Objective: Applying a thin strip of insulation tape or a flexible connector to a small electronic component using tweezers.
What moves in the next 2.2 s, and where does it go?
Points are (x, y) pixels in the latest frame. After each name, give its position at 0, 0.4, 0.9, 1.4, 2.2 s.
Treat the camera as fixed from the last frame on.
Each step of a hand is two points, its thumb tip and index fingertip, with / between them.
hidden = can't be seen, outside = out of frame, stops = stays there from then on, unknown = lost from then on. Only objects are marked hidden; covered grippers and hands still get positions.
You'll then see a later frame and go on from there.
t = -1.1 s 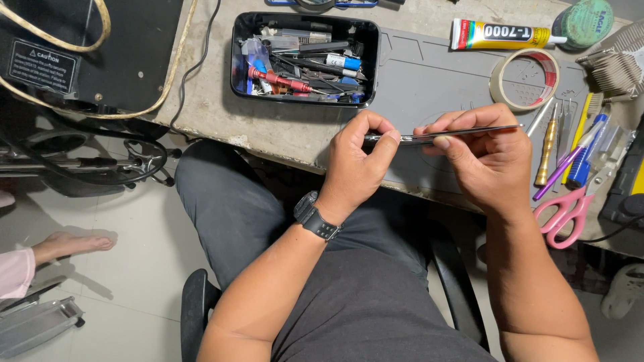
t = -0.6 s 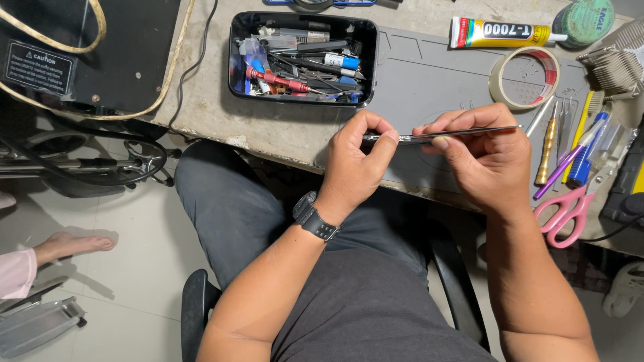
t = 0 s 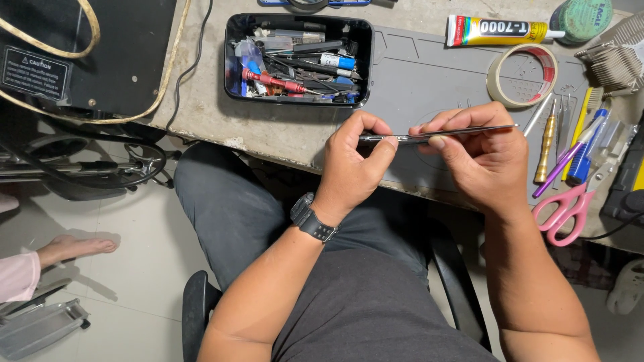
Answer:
metal tweezers: (461, 132) (462, 132) (459, 133) (464, 129) (462, 118)
right hand: (436, 140)/(454, 129) (435, 141)/(454, 130) (436, 142)/(453, 130) (434, 138)/(453, 125) (433, 125)/(451, 116)

